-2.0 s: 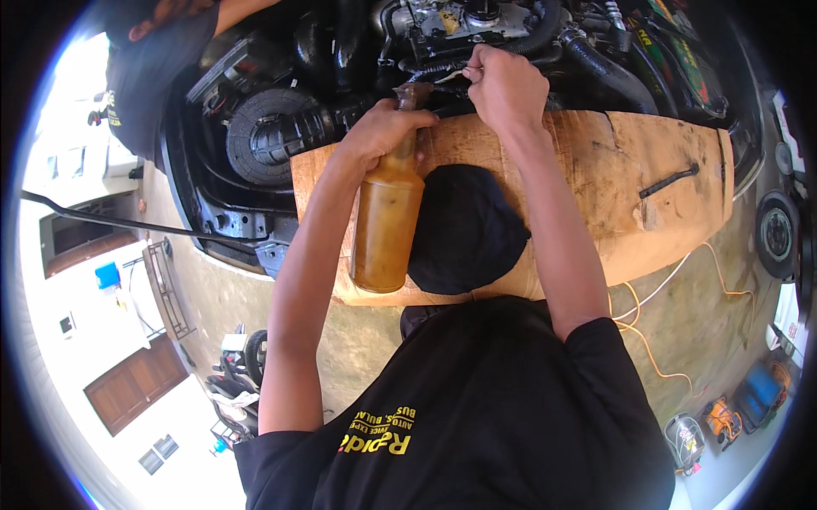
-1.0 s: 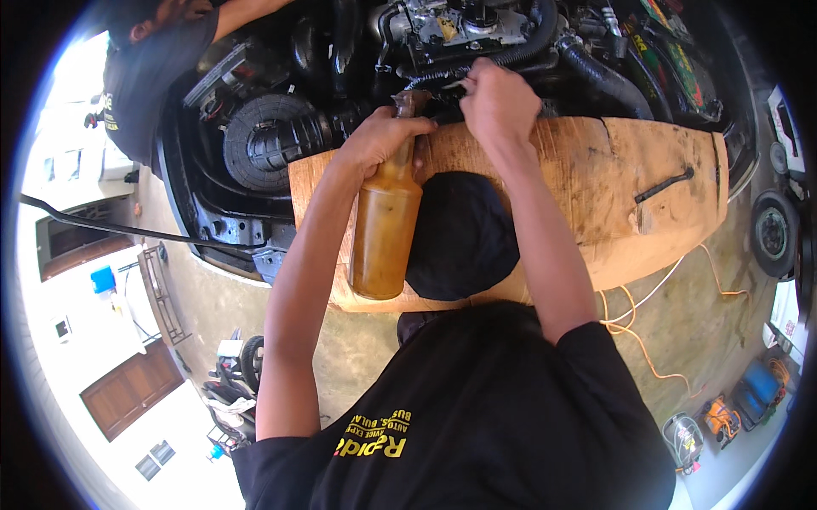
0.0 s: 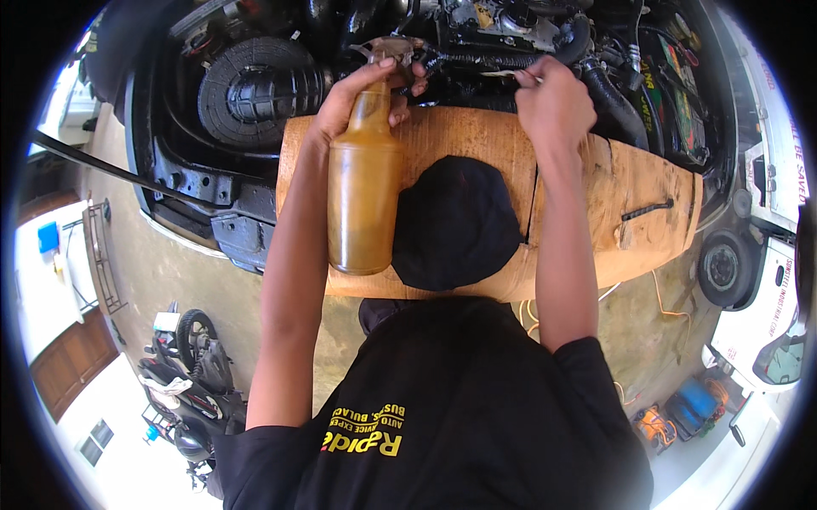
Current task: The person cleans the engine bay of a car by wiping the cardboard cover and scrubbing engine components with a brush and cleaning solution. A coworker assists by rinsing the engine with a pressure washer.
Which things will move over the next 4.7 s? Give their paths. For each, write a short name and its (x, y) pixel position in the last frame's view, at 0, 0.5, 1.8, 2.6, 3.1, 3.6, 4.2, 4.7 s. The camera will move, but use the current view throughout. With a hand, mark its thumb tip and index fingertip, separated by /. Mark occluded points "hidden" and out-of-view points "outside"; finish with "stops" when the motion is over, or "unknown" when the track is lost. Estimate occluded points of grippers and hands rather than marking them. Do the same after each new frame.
amber spray bottle: (365, 166) (398, 177) (411, 184) (422, 176) (423, 174) stops
red and white toothbrush: (513, 74) (515, 78) (541, 71) (538, 66) (531, 76) (537, 72) (531, 84) (525, 82)
left hand: (394, 59)/(423, 63) (454, 84)/(462, 86) (477, 100)/(466, 98) (495, 101)/(480, 96) (498, 102)/(475, 95) (492, 104)/(475, 97) (490, 101)/(477, 94) (496, 102)/(482, 99)
right hand: (522, 74)/(531, 76) (527, 80)/(533, 79) (546, 72)/(554, 72) (548, 66)/(555, 69) (540, 73)/(548, 76) (547, 71)/(555, 76) (547, 80)/(552, 83) (544, 80)/(548, 81)

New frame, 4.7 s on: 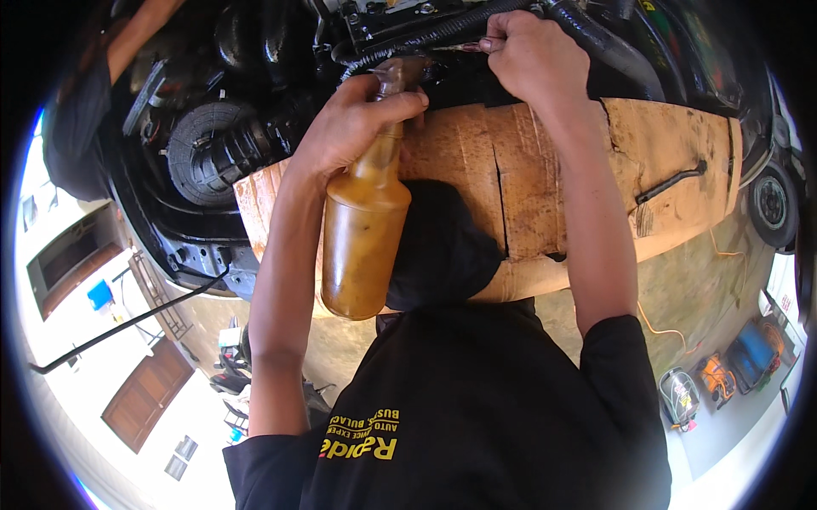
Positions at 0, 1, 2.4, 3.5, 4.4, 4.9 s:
amber spray bottle: (366, 207) (365, 206) (380, 217) (382, 209) (366, 207) (366, 206)
red and white toothbrush: (476, 46) (493, 44) (475, 48) (473, 50) (500, 39) (503, 42)
left hand: (423, 101)/(417, 94) (420, 99)/(407, 96) (441, 113)/(426, 107) (442, 106)/(422, 107) (430, 101)/(410, 110) (424, 99)/(412, 109)
right hand: (499, 37)/(507, 35) (492, 32)/(505, 31) (512, 49)/(519, 47) (511, 47)/(518, 46) (491, 35)/(508, 36) (503, 37)/(519, 38)

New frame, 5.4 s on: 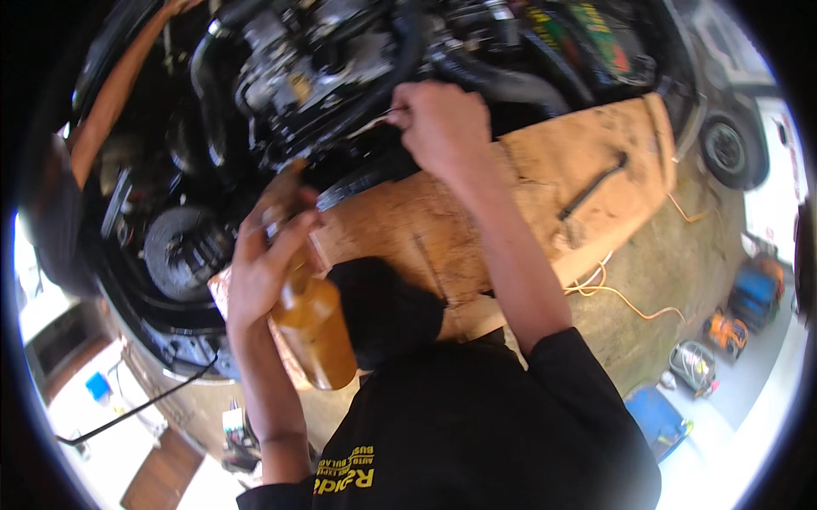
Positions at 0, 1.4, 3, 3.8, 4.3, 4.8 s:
amber spray bottle: (304, 300) (307, 397) (320, 359) (323, 299) (309, 347) (384, 239)
red and white toothbrush: (383, 120) (494, 155) (620, 62) (632, 82) stops
left hand: (307, 214)/(303, 183) (290, 362)/(264, 313) (325, 309)/(289, 264) (335, 217)/(296, 173) (183, 161)/(204, 132) (233, 109)/(232, 99)
right hand: (399, 119)/(405, 116) (499, 164)/(500, 148) (624, 71)/(621, 55) (264, 211)/(276, 120) (253, 237)/(250, 192) (279, 95)/(314, 95)

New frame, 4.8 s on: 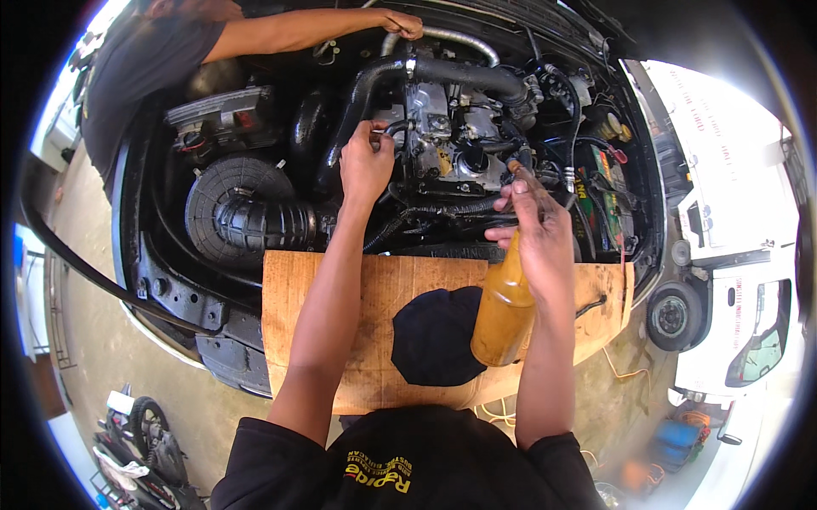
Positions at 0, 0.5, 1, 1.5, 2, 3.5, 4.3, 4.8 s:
amber spray bottle: (511, 287) (507, 294) (507, 325) (486, 337) (478, 337) (503, 325) (506, 331) (505, 309)
right hand: (518, 180)/(503, 186) (513, 175)/(500, 199) (508, 204)/(500, 227) (489, 227)/(479, 246) (474, 230)/(468, 250) (520, 218)/(512, 234) (531, 229)/(520, 236) (511, 194)/(500, 218)

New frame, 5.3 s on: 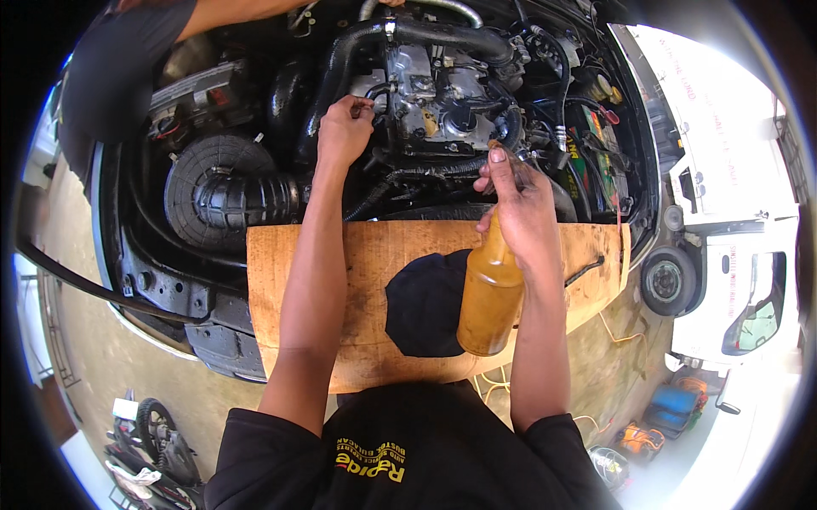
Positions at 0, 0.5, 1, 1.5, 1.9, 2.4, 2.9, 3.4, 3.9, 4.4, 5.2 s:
amber spray bottle: (494, 268) (508, 272) (514, 275) (554, 232) (501, 228) (513, 236) (523, 231) (518, 236) (503, 235) (491, 235) (478, 262)
left hand: (367, 109)/(368, 105) (367, 112)/(367, 108) (480, 278)/(470, 222) (545, 302)/(522, 227) (514, 287)/(485, 229) (519, 295)/(482, 237) (526, 297)/(475, 238) (518, 305)/(479, 243) (512, 299)/(482, 235) (510, 294)/(477, 235) (494, 318)/(467, 259)
right hand: (492, 149)/(483, 175) (529, 158)/(510, 180) (554, 165)/(531, 179) (601, 124)/(579, 136) (519, 113)/(506, 131) (541, 136)/(520, 130) (548, 141)/(532, 142) (548, 143)/(536, 129) (509, 128)/(504, 123) (484, 119)/(478, 130) (476, 142)/(469, 143)

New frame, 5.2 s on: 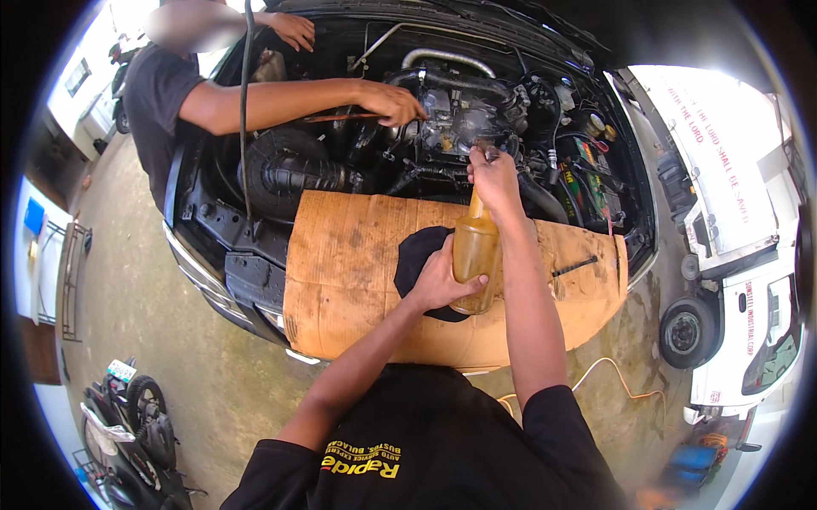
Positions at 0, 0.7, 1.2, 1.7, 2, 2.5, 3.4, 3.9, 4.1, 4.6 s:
amber spray bottle: (476, 238) (481, 244) (484, 244) (488, 246) (494, 246) (496, 253) (484, 274) (470, 279) stops
left hand: (488, 279)/(468, 236) (486, 287)/(470, 244) (488, 286)/(471, 243) (492, 284)/(473, 240) (494, 286)/(476, 241) (490, 295)/(479, 242) (487, 313)/(462, 262) (473, 319)/(446, 275) stops
right hand: (475, 148)/(472, 152) (488, 158)/(490, 148) (493, 160)/(494, 147) (500, 163)/(501, 152) (511, 167)/(511, 157) (522, 171)/(525, 159) (498, 189)/(497, 179) (478, 195)/(476, 189) (481, 197)/(479, 190) (463, 194)/(463, 186)

